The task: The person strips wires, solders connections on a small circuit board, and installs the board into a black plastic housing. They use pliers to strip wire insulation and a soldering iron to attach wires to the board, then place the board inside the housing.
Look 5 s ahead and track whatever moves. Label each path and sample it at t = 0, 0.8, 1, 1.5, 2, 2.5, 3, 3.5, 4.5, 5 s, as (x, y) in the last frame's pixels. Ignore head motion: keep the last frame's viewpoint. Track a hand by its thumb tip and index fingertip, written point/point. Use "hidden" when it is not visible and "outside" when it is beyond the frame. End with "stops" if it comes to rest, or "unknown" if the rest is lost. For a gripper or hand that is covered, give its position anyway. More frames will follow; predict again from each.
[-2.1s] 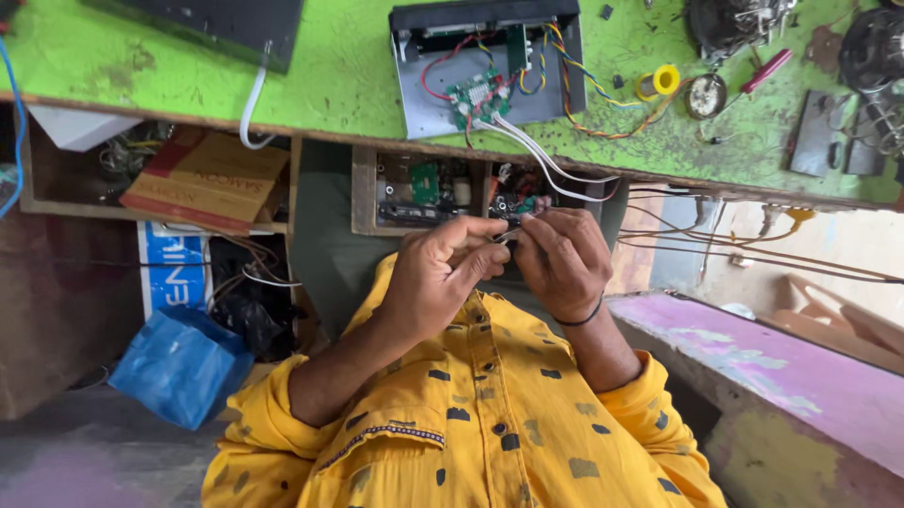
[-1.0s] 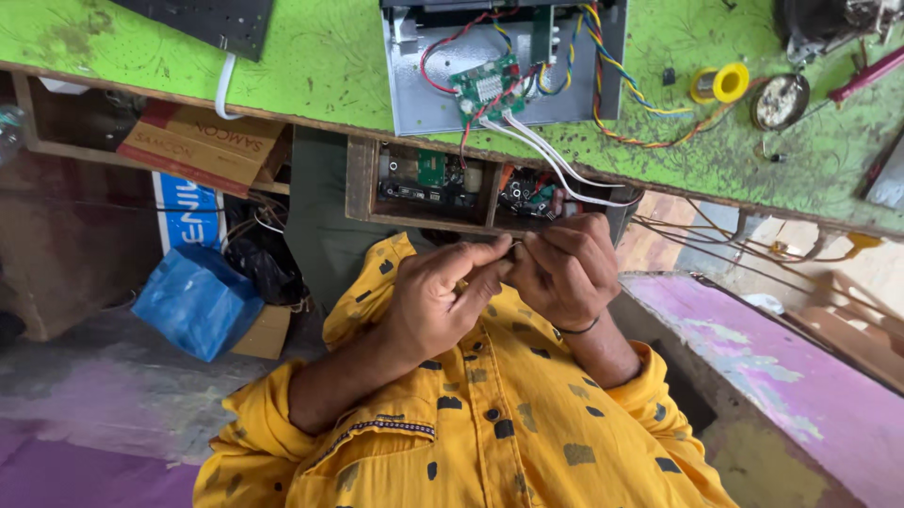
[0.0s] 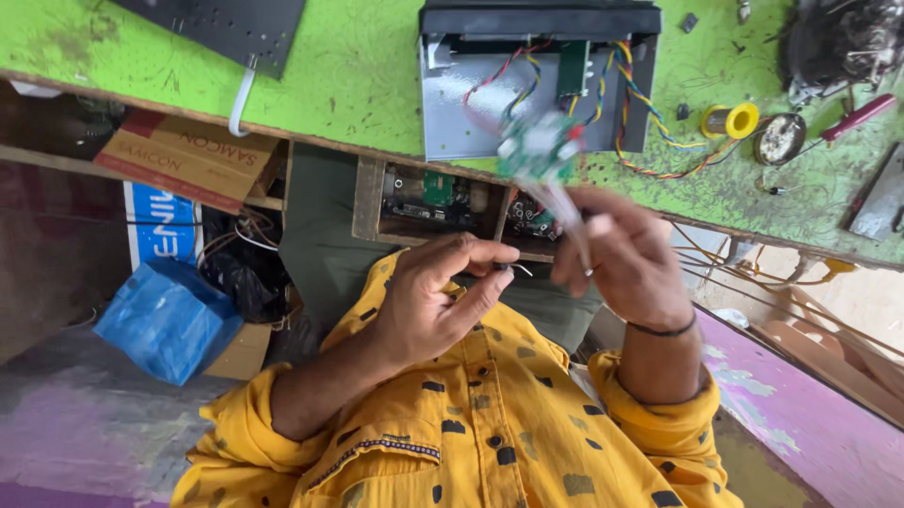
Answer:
small black component with wire leads: (503, 267) (450, 233) (433, 222) (437, 188) (441, 180) (439, 177) (444, 166) (495, 253) (502, 256) (510, 255)
small green circuit board with wires: (538, 148) (458, 184) (445, 177) (482, 150) (482, 157) (479, 158) (506, 116) stops
left hand: (505, 279)/(507, 255) (449, 241)/(453, 222) (435, 229)/(434, 208) (445, 198)/(434, 172) (449, 186)/(438, 168) (442, 189)/(431, 170) (450, 179)/(437, 161) (487, 269)/(487, 241) (491, 267)/(505, 238) (496, 266)/(507, 239)
right hand: (587, 224)/(567, 206) (473, 242)/(470, 213) (454, 229)/(456, 208) (480, 203)/(479, 209) (482, 218)/(475, 206) (471, 224)/(480, 195) (509, 205)/(527, 170) (508, 238)/(518, 229) (510, 246)/(524, 245) (524, 247)/(527, 235)

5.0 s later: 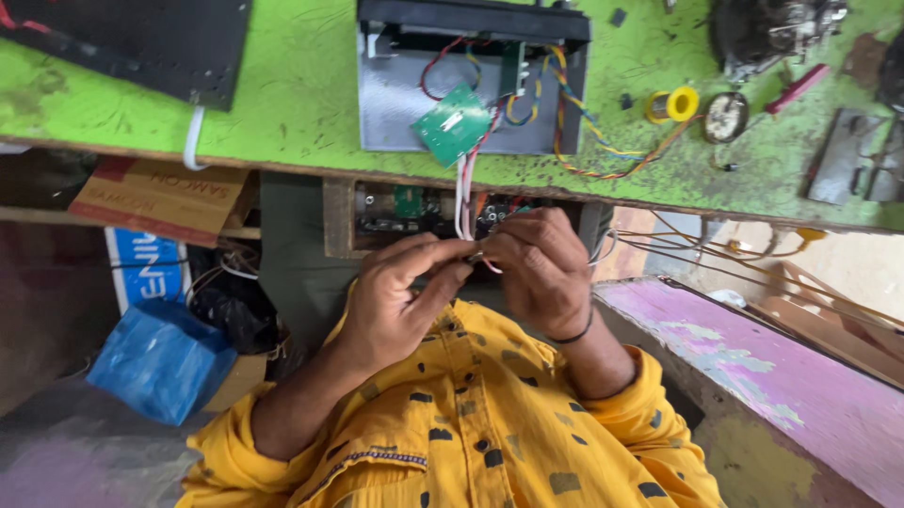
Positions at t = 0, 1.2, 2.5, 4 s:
small black component with wire leads: (475, 257) hidden hidden (416, 219)
left hand: (462, 270)/(470, 242) (444, 274)/(455, 248) (412, 230)/(401, 240) (413, 227)/(419, 202)
right hand: (489, 248)/(488, 236) (477, 257)/(484, 250) (443, 284)/(435, 257) outside

